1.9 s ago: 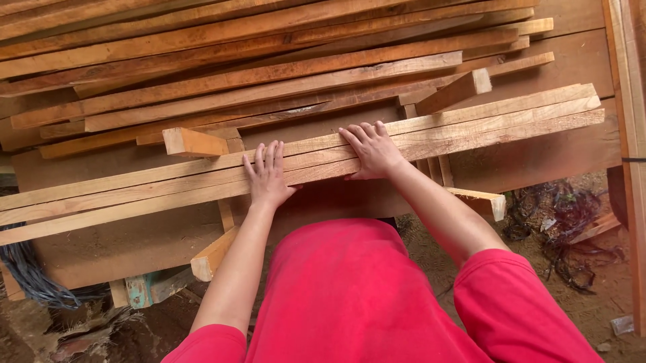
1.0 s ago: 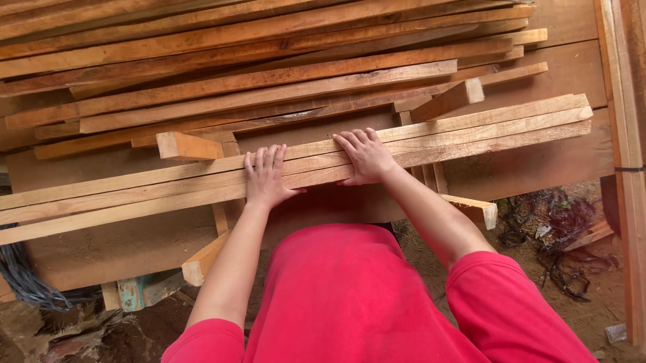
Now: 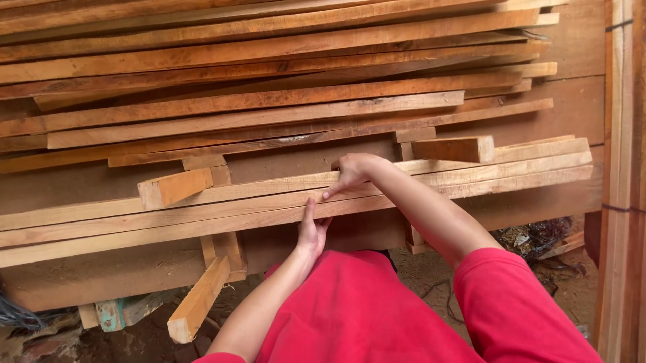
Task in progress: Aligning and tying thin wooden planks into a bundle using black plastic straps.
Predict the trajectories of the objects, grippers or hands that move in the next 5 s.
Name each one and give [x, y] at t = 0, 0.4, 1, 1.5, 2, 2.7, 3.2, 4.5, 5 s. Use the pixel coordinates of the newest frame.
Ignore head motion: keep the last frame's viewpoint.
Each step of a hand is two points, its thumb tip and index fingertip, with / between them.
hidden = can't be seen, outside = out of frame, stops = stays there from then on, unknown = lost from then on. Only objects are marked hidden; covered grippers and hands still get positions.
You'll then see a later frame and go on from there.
bundle of thin pale wooden planks: [301, 199] [299, 199] [299, 200] [284, 200] [284, 198] [285, 199] [293, 196] [305, 192] [311, 190]
left hand: [310, 193]/[312, 198] [311, 193]/[312, 195] [291, 198]/[299, 198] [272, 198]/[282, 196] [262, 197]/[278, 194] [265, 197]/[281, 195] [263, 197]/[281, 196] [317, 220]/[294, 173] [307, 215]/[296, 165]
right hand: [326, 201]/[340, 179] [328, 202]/[339, 180] [313, 208]/[326, 182] [289, 200]/[301, 173] [309, 223]/[290, 173] [306, 225]/[293, 173] [320, 221]/[308, 170] [322, 216]/[319, 163] [335, 213]/[331, 161]

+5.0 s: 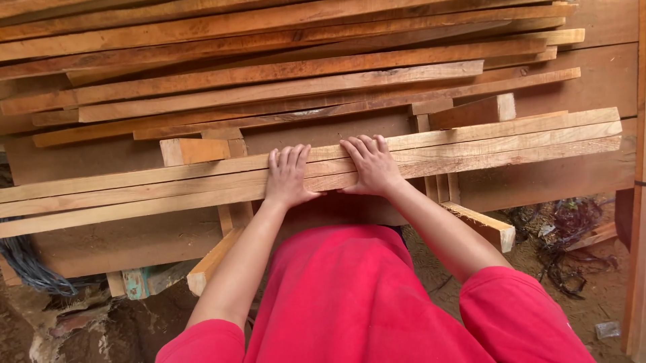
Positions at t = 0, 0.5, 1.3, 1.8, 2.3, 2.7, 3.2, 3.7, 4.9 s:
bundle of thin pale wooden planks: [323, 169] [325, 168] [323, 164] [326, 170] [325, 173] [321, 163] [322, 160] [320, 153] [293, 149]
left hand: [319, 195]/[307, 145] [323, 196]/[313, 145] [331, 188]/[315, 149] [305, 166]/[308, 173] [302, 165]/[308, 173] [329, 191]/[307, 158] [312, 192]/[294, 150] [316, 186]/[298, 146] [14, 264]/[8, 261]
right hand: [347, 192]/[343, 140] [349, 191]/[347, 139] [347, 196]/[348, 137] [322, 174]/[341, 157] [317, 166]/[333, 144] [338, 199]/[339, 140] [343, 195]/[337, 142] [324, 184]/[324, 150] outside

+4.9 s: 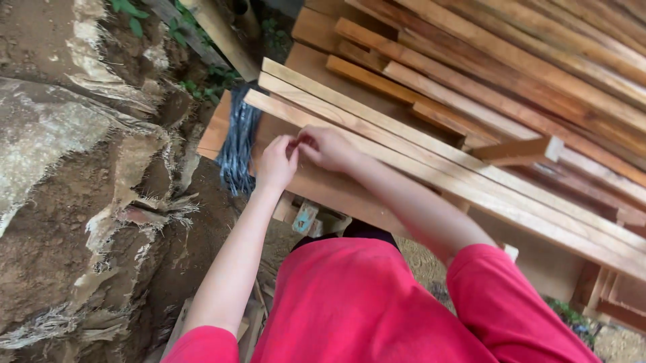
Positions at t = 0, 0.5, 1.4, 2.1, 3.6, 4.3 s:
black plastic strap: hidden [255, 152] [280, 106] [466, 154] [433, 232] [449, 188]
left hand: [299, 150]/[297, 144] [251, 146]/[244, 143] [325, 158]/[318, 157] [453, 168]/[446, 145] [393, 200]/[387, 201] [444, 197]/[446, 194]
right hand: [301, 147]/[301, 139] [263, 153]/[261, 146] [280, 109]/[277, 105] [459, 138]/[456, 120] [442, 150]/[440, 153] [462, 158]/[453, 148]

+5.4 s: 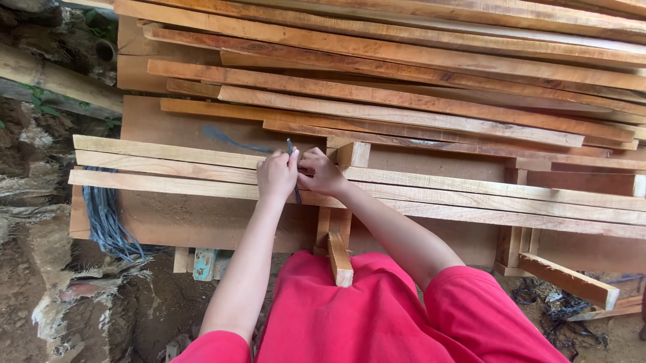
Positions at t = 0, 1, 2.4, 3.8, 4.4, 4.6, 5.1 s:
left hand: [298, 151]/[291, 167] [299, 165]/[295, 163] [291, 161]/[295, 167] [312, 183]/[310, 198] [307, 182]/[307, 199] [297, 155]/[301, 179] [301, 176]/[298, 159]
right hand: [295, 175]/[298, 174] [296, 154]/[299, 155] [299, 153]/[301, 162] [304, 145]/[303, 149] [300, 155]/[305, 163] [304, 154]/[306, 161] [306, 151]/[306, 156]

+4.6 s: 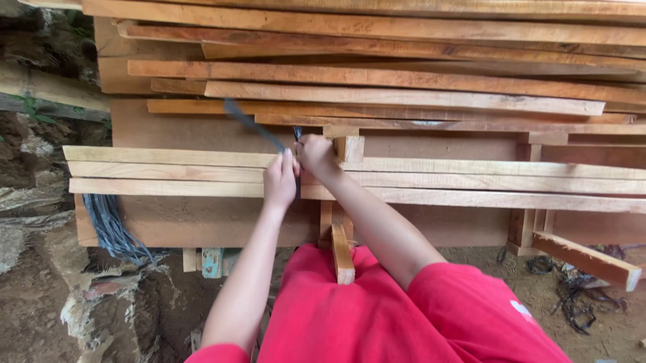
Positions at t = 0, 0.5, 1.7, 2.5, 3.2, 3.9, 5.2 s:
black plastic strap: [297, 171] [297, 168] [304, 162] [295, 163] [299, 159] [298, 167] [298, 157]
left hand: [288, 151]/[295, 175] [296, 171]/[292, 153] [302, 170]/[304, 167] [301, 168]/[302, 177] [301, 163]/[301, 177] [293, 169]/[299, 168] [290, 154]/[289, 151]
right hand: [299, 146]/[302, 154] [300, 144]/[301, 148] [301, 142]/[303, 145] [299, 140]/[297, 138] [310, 137]/[308, 140] [294, 144]/[296, 150] [296, 140]/[296, 150]

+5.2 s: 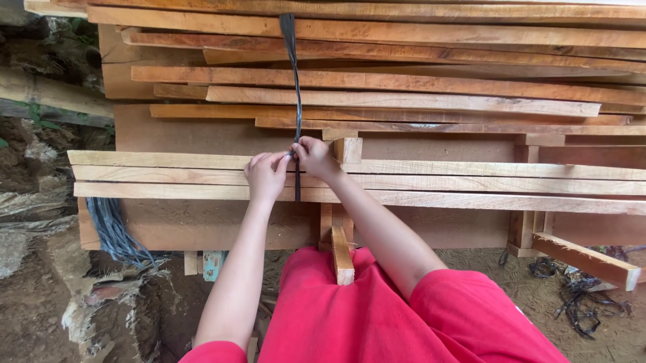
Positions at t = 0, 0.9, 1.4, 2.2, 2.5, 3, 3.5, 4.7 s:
left hand: [289, 158]/[289, 155] [289, 155]/[287, 155] [292, 156]/[289, 155] [293, 148]/[287, 154] [289, 141]/[286, 145] [291, 140]/[287, 144] [291, 138]/[285, 143] [314, 179]/[295, 153]
right hand: [296, 145]/[295, 154] [297, 156]/[291, 154] [296, 168]/[299, 161] [303, 162]/[304, 164] [304, 174]/[307, 175] [302, 169]/[305, 170] [301, 159]/[296, 163] [348, 205]/[359, 172]

